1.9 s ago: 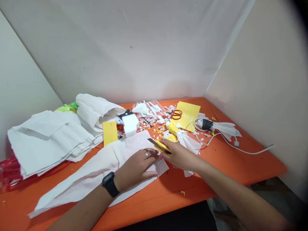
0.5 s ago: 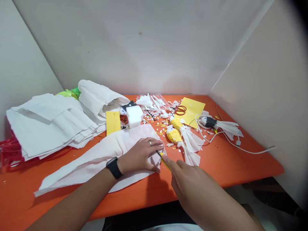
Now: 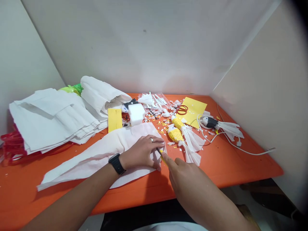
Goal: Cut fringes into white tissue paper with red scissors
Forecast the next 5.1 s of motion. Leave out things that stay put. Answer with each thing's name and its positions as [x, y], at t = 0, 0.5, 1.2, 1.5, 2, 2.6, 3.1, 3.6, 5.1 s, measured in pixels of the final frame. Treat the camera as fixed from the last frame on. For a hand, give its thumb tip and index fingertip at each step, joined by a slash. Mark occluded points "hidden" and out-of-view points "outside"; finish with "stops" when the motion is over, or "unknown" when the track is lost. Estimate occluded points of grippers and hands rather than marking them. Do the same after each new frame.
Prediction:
yellow utility knife: [162, 155] [160, 152] [160, 154] [161, 157] [166, 163] [166, 163] [173, 174] [170, 127] [185, 115]
white tissue paper sheet: [113, 151] [113, 151] [113, 151] [113, 151] [113, 151] [113, 151] [113, 151] [111, 153] [133, 151]
left hand: [160, 170]/[167, 148] [160, 169]/[166, 148] [159, 165]/[167, 148] [159, 166]/[167, 148] [161, 169]/[167, 147] [160, 169]/[167, 147] [162, 170]/[167, 146] [160, 154]/[164, 153] [141, 137]/[138, 140]
right hand: [181, 177]/[164, 157] [177, 176]/[162, 158] [178, 176]/[165, 166] [178, 181]/[165, 167] [182, 187]/[165, 164] [185, 191]/[166, 163] [195, 203]/[173, 174] [173, 134]/[167, 128] [176, 125]/[177, 129]

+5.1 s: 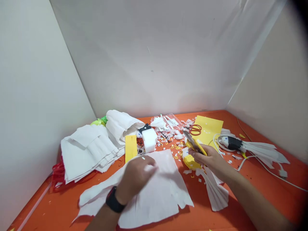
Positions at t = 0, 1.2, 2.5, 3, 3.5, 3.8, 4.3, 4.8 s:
yellow utility knife: [196, 145] [222, 137] [175, 144] stops
red-handled scissors: [194, 130] [194, 130] [192, 128] [178, 138] [175, 155] [176, 157] [181, 163] [194, 155]
long yellow paper strip: [131, 148] [127, 149] [115, 149] stops
left hand: [155, 167]/[152, 169] [120, 142]/[106, 135] [167, 184]/[170, 163] [165, 156]/[165, 151] [170, 160]/[170, 168] [169, 160]/[170, 167] [169, 161]/[172, 163] [172, 168]/[169, 153]
right hand: [190, 152]/[192, 156] [217, 136]/[218, 137] [192, 125]/[194, 122] [191, 129]/[193, 135] [184, 151]/[184, 156] [188, 150]/[180, 162] [179, 168]/[176, 166] [188, 151]/[185, 161]

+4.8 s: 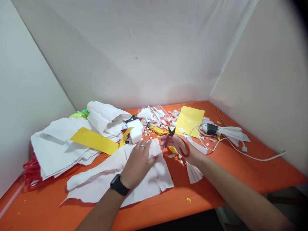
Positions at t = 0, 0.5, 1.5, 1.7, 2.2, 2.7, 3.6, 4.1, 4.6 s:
white tissue paper sheet: [121, 172] [125, 174] [129, 180] [129, 180] [129, 183] [130, 186] [131, 187] [130, 186] [130, 185]
red-handled scissors: [175, 141] [176, 151] [171, 162] [172, 161] [171, 162] [169, 167] [170, 167] [170, 165] hidden
left hand: [157, 155]/[154, 142] [153, 148]/[150, 137] [154, 150]/[140, 156] [153, 150]/[139, 156] [153, 150]/[142, 157] [158, 156]/[153, 162] [159, 156]/[156, 162] unknown
right hand: [169, 137]/[168, 146] [166, 153]/[176, 151] [162, 168]/[180, 164] [164, 170]/[178, 165] [163, 171]/[175, 166] [163, 177]/[176, 168] [163, 176]/[176, 170] [163, 174]/[175, 169] unknown

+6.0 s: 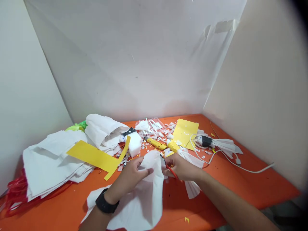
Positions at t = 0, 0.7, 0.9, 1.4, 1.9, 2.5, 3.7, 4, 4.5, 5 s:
white tissue paper sheet: [137, 194] [140, 182] [141, 182] [146, 180] [123, 162] [134, 163] [146, 151] [150, 146] [151, 154] [145, 150]
red-handled scissors: [171, 169] [177, 156] [178, 150] [179, 146] [178, 149] [166, 155] [178, 144] [179, 144] [180, 144] [172, 153]
left hand: [153, 167]/[149, 161] [144, 155]/[145, 151] [145, 156]/[137, 168] [147, 171]/[139, 175] [106, 148]/[114, 143] [112, 148]/[114, 144] [127, 149]/[123, 143] [140, 152]/[144, 155] [138, 155]/[136, 153] [128, 147]/[127, 146]
right hand: [160, 177]/[166, 175] [167, 158]/[165, 145] [167, 148]/[165, 146] [168, 147]/[169, 148] [169, 144]/[166, 144] [156, 161]/[161, 162] [168, 144]/[168, 144] [168, 145]/[168, 145] [170, 143]/[171, 144] [161, 161]/[167, 159]

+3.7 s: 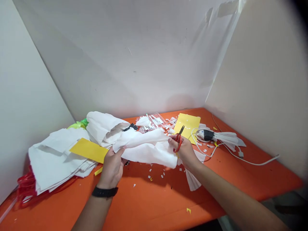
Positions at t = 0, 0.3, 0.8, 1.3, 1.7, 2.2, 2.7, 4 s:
white tissue paper sheet: [147, 148] [150, 143] [151, 150] [145, 147] [145, 148] [142, 145] stops
red-handled scissors: [179, 140] [179, 140] [181, 139] [172, 149] [178, 141] [171, 148] [177, 148] [176, 149]
left hand: [128, 146]/[123, 141] [140, 149]/[145, 152] [139, 152]/[136, 149] [129, 144]/[127, 143] [124, 143]/[119, 144] [160, 165]/[163, 151] [137, 159]/[147, 151] [147, 161]/[148, 165]
right hand: [168, 140]/[169, 140] [168, 141]/[169, 141] [171, 139]/[172, 140] [162, 157]/[168, 155] [169, 143]/[169, 141] [161, 153]/[162, 149] [169, 144]/[168, 155] [164, 152]/[167, 152]

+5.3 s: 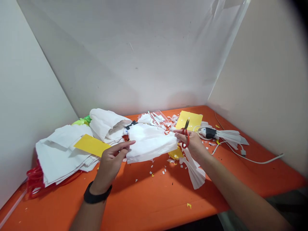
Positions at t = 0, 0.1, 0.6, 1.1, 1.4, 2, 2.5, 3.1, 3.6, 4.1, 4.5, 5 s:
white tissue paper sheet: [150, 142] [150, 143] [150, 142] [150, 143] [150, 143] [151, 142] [150, 142] [150, 145] [148, 153] [147, 146] [148, 143] [146, 141]
red-handled scissors: [186, 134] [186, 134] [188, 134] [185, 138] [185, 138] [184, 136] [184, 135] [171, 140] [148, 144] [158, 139] [170, 137] [179, 130]
left hand: [128, 147]/[132, 142] [134, 150]/[136, 145] [135, 150]/[134, 143] [136, 148]/[133, 142] [133, 148]/[131, 146] [134, 144]/[131, 149] [132, 142]/[131, 145] [136, 145]/[137, 149] [138, 148]/[140, 150] [131, 144]/[133, 146] [128, 142]/[128, 142] [125, 139]/[126, 139]
right hand: [175, 134]/[173, 132] [175, 134]/[174, 132] [177, 133]/[173, 133] [173, 142]/[173, 140] [174, 142]/[175, 142] [173, 140]/[177, 141] [173, 138]/[176, 139] [161, 146]/[160, 140] [140, 156]/[146, 152] [149, 152]/[154, 148] [162, 147]/[164, 145] [169, 135]/[171, 134]

